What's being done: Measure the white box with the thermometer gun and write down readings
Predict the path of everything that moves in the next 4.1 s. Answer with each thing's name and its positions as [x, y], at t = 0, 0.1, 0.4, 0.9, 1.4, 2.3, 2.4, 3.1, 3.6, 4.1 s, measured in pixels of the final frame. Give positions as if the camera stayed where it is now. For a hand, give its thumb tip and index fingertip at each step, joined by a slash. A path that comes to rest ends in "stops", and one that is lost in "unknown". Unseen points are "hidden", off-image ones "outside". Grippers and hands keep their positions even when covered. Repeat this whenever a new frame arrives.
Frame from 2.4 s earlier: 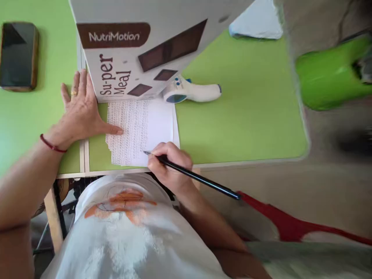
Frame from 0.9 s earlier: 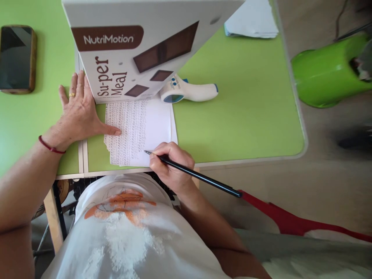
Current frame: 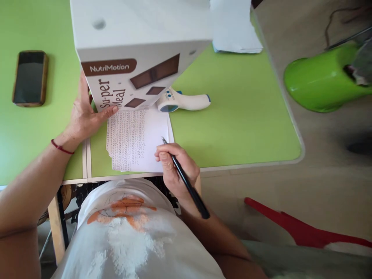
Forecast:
white NutriMotion box: [137, 56] [137, 55] [130, 43] [122, 60] [132, 86] [133, 102] [135, 104] [136, 117] [138, 117] [133, 109]
white and blue thermometer gun: [182, 101] [182, 101] [182, 101] [182, 101] [182, 97] [174, 137] [179, 143] [179, 142] [176, 139] [194, 132]
black pen: [185, 178] [182, 181] [164, 165] [177, 146] [166, 141] hidden hidden hidden hidden hidden
left hand: [124, 114]/[111, 89] [122, 108]/[110, 88] [115, 102]/[98, 73] [111, 105]/[105, 96] [115, 129]/[111, 107] [114, 143]/[114, 116] [115, 148]/[116, 117] [117, 158]/[123, 125] [118, 158]/[123, 125] [116, 150]/[120, 122]
right hand: [163, 154]/[156, 153] [158, 156]/[153, 153] [140, 160]/[147, 148] [170, 132]/[159, 126] [182, 108]/[174, 95] [147, 174]/[147, 156] [148, 175]/[150, 160] [152, 175]/[144, 170] [148, 171]/[146, 172] [167, 171]/[160, 159]

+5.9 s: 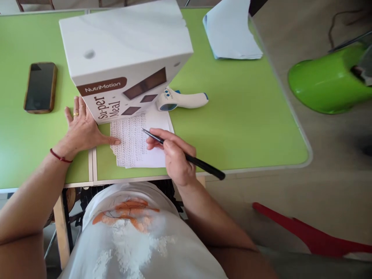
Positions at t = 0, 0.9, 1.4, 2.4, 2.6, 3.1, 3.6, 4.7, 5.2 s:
black pen: [183, 153] [183, 173] [187, 171] [188, 171] [188, 171] [192, 170] [190, 170] [199, 175] [176, 150]
right hand: [164, 143]/[150, 136] [150, 158]/[155, 166] [153, 157]/[157, 165] [153, 157]/[158, 165] [153, 157]/[159, 166] [155, 156]/[161, 164] [155, 157]/[161, 165] [164, 152]/[164, 154] [180, 139]/[167, 131]

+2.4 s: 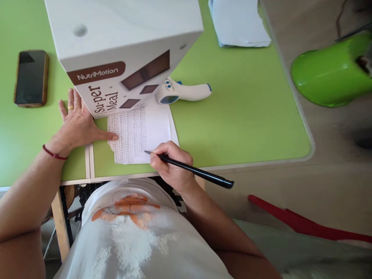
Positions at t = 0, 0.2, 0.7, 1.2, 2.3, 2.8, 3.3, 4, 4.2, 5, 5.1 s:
white NutriMotion box: [125, 54] [125, 54] [125, 54] [125, 54] [125, 54] [120, 53] [136, 101] [138, 123] stops
white and blue thermometer gun: [183, 91] [183, 91] [183, 91] [183, 91] [183, 91] [183, 91] [196, 87] hidden hidden hidden hidden
black pen: [189, 168] [189, 169] [194, 167] [191, 168] [202, 173] [176, 146] [164, 164] hidden hidden hidden hidden
left hand: [118, 140]/[94, 86] [118, 140]/[95, 86] [118, 140]/[98, 87] [119, 139]/[97, 86] [117, 142]/[99, 89] [112, 106]/[93, 73] [119, 136]/[112, 114] [122, 159]/[132, 122] [121, 159]/[128, 114] [121, 160]/[126, 124] [121, 158]/[125, 123]
right hand: [151, 153]/[157, 161] [151, 153]/[158, 162] [154, 152]/[160, 160] [154, 153]/[159, 162] [163, 148]/[164, 150] [180, 134]/[166, 126] [188, 110]/[183, 94] unknown

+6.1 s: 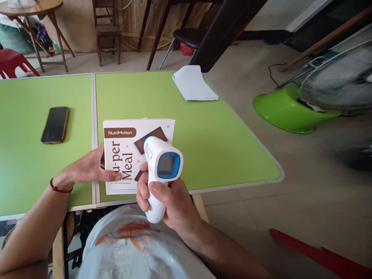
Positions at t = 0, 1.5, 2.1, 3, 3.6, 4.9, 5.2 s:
white NutriMotion box: [138, 156] [138, 156] [138, 156] [117, 114] [126, 116] [133, 113] [133, 113]
white and blue thermometer gun: [160, 172] [160, 172] [160, 173] [182, 132] [161, 134] [167, 136] [167, 136]
black pen: [163, 172] [163, 172] [163, 172] [163, 172] [163, 172] [184, 198] [181, 199]
left hand: [126, 180]/[128, 152] [126, 180]/[128, 154] [125, 181]/[128, 151] [112, 146]/[104, 131] [114, 143]/[106, 124] unknown
right hand: [149, 183]/[146, 203] [147, 182]/[139, 181] [148, 183]/[137, 173] [174, 150]/[173, 131] [166, 142]/[161, 140] [150, 183]/[151, 190] [149, 182]/[150, 190]

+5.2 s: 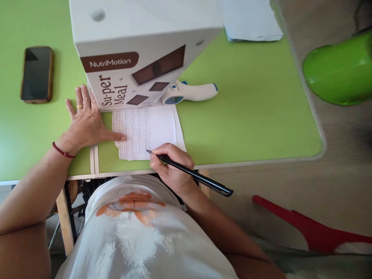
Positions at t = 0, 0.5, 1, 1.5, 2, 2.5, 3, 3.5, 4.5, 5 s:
white NutriMotion box: [143, 48] [143, 48] [143, 48] [143, 48] [143, 48] [143, 48] [143, 48] [143, 48] [143, 48] [127, 54]
black pen: [189, 172] [192, 171] [192, 170] [194, 171] [195, 170] [195, 171] [195, 172] [195, 172] [168, 136] [162, 141]
right hand: [153, 153]/[154, 161] [154, 153]/[156, 161] [155, 154]/[156, 162] [157, 153]/[158, 160] [157, 153]/[159, 161] [159, 153]/[159, 160] [160, 153]/[160, 160] [159, 154]/[161, 161] [188, 126]/[177, 117] [167, 139]/[156, 130]

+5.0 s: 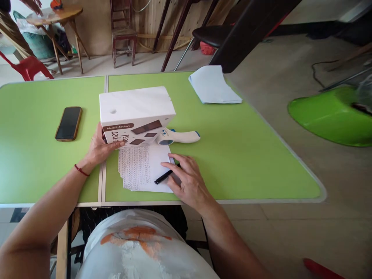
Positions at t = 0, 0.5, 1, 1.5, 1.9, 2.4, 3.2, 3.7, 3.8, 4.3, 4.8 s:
white NutriMotion box: [135, 116] [140, 139] [143, 145] [146, 145] [144, 145] [145, 146] [146, 147] [145, 146] [145, 146] [145, 146] [132, 121]
white and blue thermometer gun: [177, 137] [177, 137] [179, 149] [184, 176] [168, 169] [167, 173] [165, 172] [166, 171] [165, 171] [165, 172] [182, 140]
black pen: [165, 175] [175, 177] stops
left hand: [127, 142]/[118, 126] [130, 159]/[129, 146] [132, 167]/[127, 140] [134, 163]/[128, 144] [132, 163]/[128, 141] [132, 168]/[129, 144] [134, 168]/[130, 142] [131, 171]/[129, 146] [131, 172]/[128, 148] [132, 170]/[129, 146] [126, 149]/[112, 125]
right hand: [170, 174]/[159, 165] [168, 174]/[160, 164] [175, 141]/[169, 135] [168, 192]/[160, 174] [149, 185]/[154, 186] [147, 187]/[152, 192] [146, 185]/[150, 192] [145, 186]/[149, 184] [145, 186]/[150, 184] [145, 186]/[150, 188] [181, 152]/[180, 135]

